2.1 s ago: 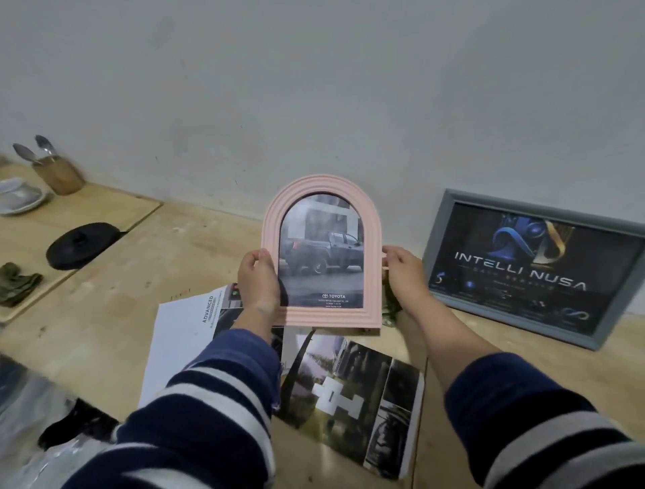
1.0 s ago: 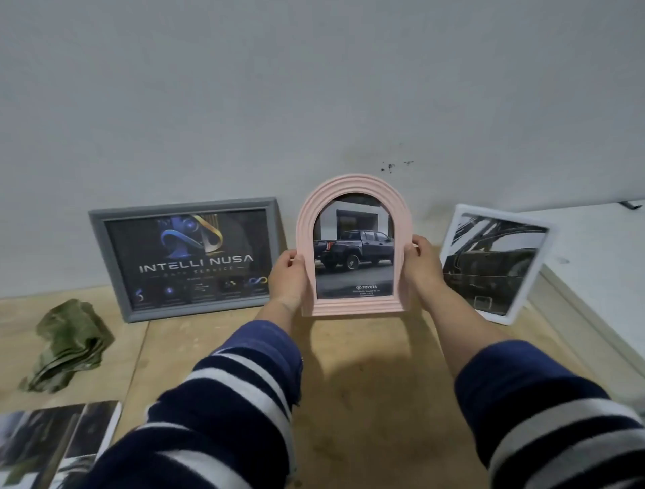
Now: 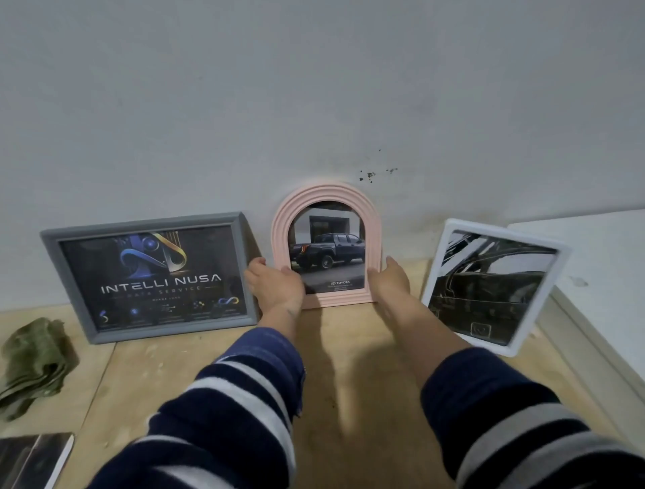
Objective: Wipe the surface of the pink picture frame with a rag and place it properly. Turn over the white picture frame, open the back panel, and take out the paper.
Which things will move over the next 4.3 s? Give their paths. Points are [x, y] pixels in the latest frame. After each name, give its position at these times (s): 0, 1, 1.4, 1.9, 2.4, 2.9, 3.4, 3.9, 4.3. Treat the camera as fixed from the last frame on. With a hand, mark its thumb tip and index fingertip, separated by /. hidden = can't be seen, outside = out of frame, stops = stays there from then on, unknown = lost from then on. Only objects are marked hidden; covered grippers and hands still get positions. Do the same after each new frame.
white picture frame: [493, 287] [461, 286] [433, 305] [342, 404] [318, 455] [321, 456] [313, 468] [315, 473] [312, 479]
brown back panel with stand: hidden hidden hidden [335, 458] outside outside outside outside outside
car door print with white and orange patched back: [492, 287] [460, 285] [432, 304] hidden hidden hidden hidden hidden hidden
left hand: [282, 267]/[261, 260] [421, 265]/[428, 261] [379, 295]/[398, 304] [246, 405]/[294, 425] outside [202, 476]/[215, 484] [213, 452]/[221, 461] [214, 455]/[221, 457] [214, 475]/[222, 460]
right hand: [376, 266]/[386, 255] [546, 305]/[539, 288] [521, 363]/[521, 341] outside outside outside/[247, 470] [248, 451]/[225, 435] [239, 440]/[216, 454] [240, 433]/[215, 449]

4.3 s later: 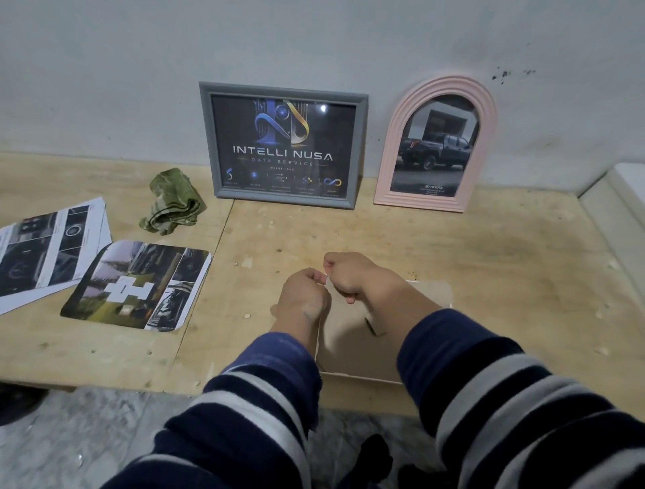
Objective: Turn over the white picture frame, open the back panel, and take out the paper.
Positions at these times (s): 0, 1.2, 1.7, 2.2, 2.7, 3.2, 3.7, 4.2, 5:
brown back panel with stand: [381, 331] [385, 331] [387, 328] [388, 331] [387, 334] [386, 327] [391, 326] [383, 325] [479, 324]
left hand: [323, 297]/[328, 289] [335, 290]/[340, 286] [318, 301]/[335, 284] [317, 298]/[340, 290] [317, 302]/[339, 287] [311, 303]/[334, 284] [317, 291]/[331, 284] [318, 274]/[319, 282] [424, 274]/[405, 264]
right hand: [346, 273]/[328, 277] [360, 270]/[373, 280] [362, 266]/[371, 274] [386, 264]/[395, 280] [385, 269]/[395, 287] [383, 262]/[389, 274] [463, 306]/[456, 298] [459, 321]/[445, 298] [566, 338]/[557, 323]

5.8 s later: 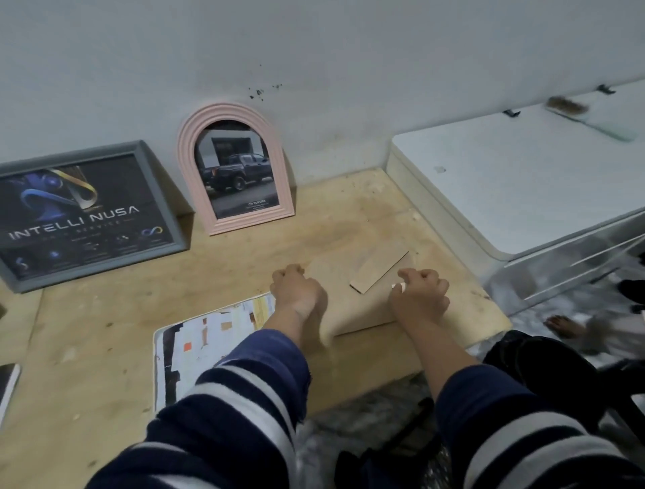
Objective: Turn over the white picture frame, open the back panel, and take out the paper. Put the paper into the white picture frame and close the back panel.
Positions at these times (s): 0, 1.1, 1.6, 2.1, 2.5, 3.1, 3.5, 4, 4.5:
car door print with white and orange patched back: [214, 348] [239, 351] [229, 339] [115, 353] outside outside outside outside outside
dark car brochure cutout with white cross patch: [8, 391] [8, 391] [8, 391] [8, 391] [8, 391] [8, 391] [8, 391] [103, 373] [55, 363]
left hand: [305, 280]/[298, 266] [188, 354]/[169, 329] [141, 353]/[155, 333] outside outside outside outside outside outside
right hand: [401, 283]/[400, 269] [254, 388]/[285, 359] [260, 333]/[288, 311] [172, 318]/[161, 327] [9, 369]/[3, 373] outside outside outside outside/[3, 339]

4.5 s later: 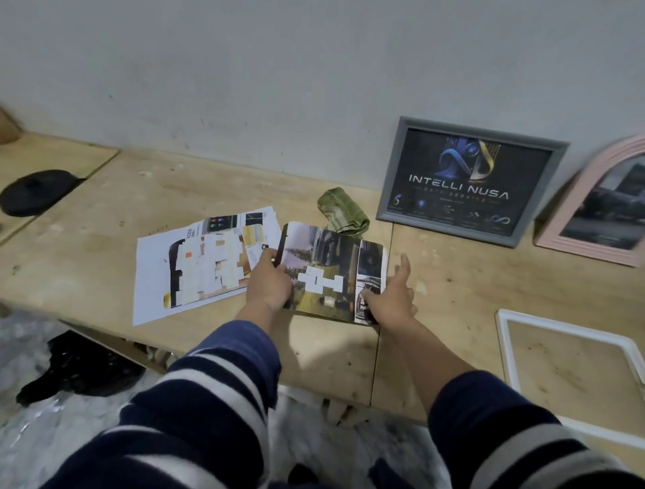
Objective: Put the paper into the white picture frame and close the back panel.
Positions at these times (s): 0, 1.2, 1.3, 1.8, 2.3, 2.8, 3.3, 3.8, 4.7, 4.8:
brown back panel with stand: [615, 459] [615, 459] [615, 459] [615, 459] [615, 459] outside outside outside outside [643, 398]
dark car brochure cutout with white cross patch: [330, 274] [638, 395] [638, 397] [633, 397] [641, 400] [636, 391] [636, 391] [636, 391] hidden hidden
left hand: [279, 269]/[278, 252] [534, 371]/[501, 341] [534, 372]/[500, 341] [533, 373]/[512, 343] [593, 365]/[579, 341] outside outside outside [544, 370]/[510, 350] [542, 370]/[509, 348]
right hand: [364, 293]/[403, 253] outside outside outside outside outside outside outside outside outside

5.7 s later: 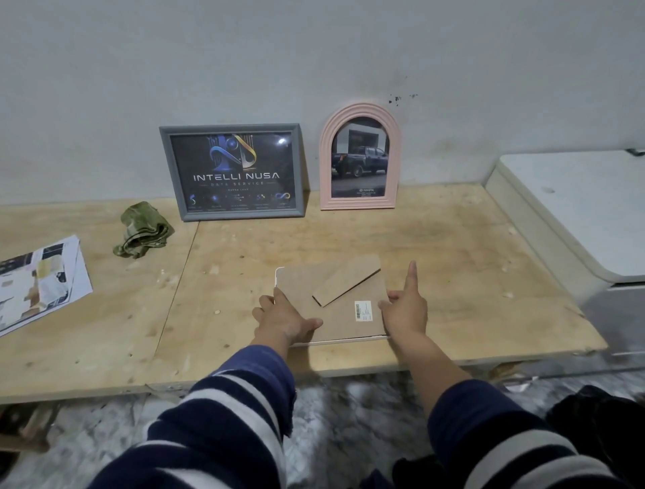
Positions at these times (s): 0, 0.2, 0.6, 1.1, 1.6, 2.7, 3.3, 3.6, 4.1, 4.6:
white picture frame: [332, 305] [332, 305] [333, 305] [333, 304] [334, 305] [333, 303] [331, 295] [324, 294] [315, 287] [250, 251]
brown back panel with stand: [332, 301] [331, 302] [333, 303] [333, 302] [335, 303] [333, 301] [331, 294] [324, 294] [315, 287] [250, 251]
left hand: [320, 317]/[279, 291] [328, 324]/[275, 290] [326, 326]/[276, 291] [341, 328]/[271, 289] [323, 297]/[291, 279] [312, 303]/[282, 268] [289, 244]/[281, 271] [285, 242]/[278, 265] [296, 241]/[267, 256] [241, 198]/[275, 241]
right hand: [384, 302]/[420, 262] [383, 305]/[416, 260] [393, 313]/[419, 280] [402, 312]/[422, 267] [390, 290]/[414, 259] [392, 289]/[411, 262] [379, 263]/[407, 250] [370, 261]/[394, 252] [368, 247]/[386, 245] [280, 230]/[319, 191]

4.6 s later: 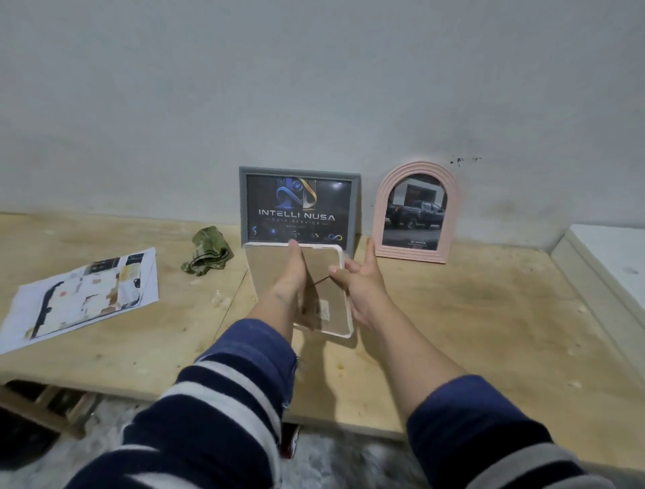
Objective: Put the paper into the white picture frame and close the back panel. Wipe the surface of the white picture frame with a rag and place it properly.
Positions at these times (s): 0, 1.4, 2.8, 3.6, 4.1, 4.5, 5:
white picture frame: [299, 288] [132, 272] [249, 318] stops
dark car brochure cutout with white cross patch: hidden [131, 272] [248, 317] stops
green rag: [208, 251] [199, 248] [251, 295] [244, 336] [266, 342] [282, 334] [272, 306]
left hand: [298, 239]/[322, 282] [92, 279]/[112, 277] [218, 313]/[223, 317] [215, 310]/[221, 317] [216, 311]/[222, 318] [213, 313]/[218, 322] [213, 313]/[217, 324]
right hand: [330, 274]/[371, 240] [194, 243]/[213, 238] [255, 279]/[250, 265] [244, 335]/[230, 326] [264, 348]/[246, 346] [282, 328]/[273, 326] [278, 306]/[272, 284]

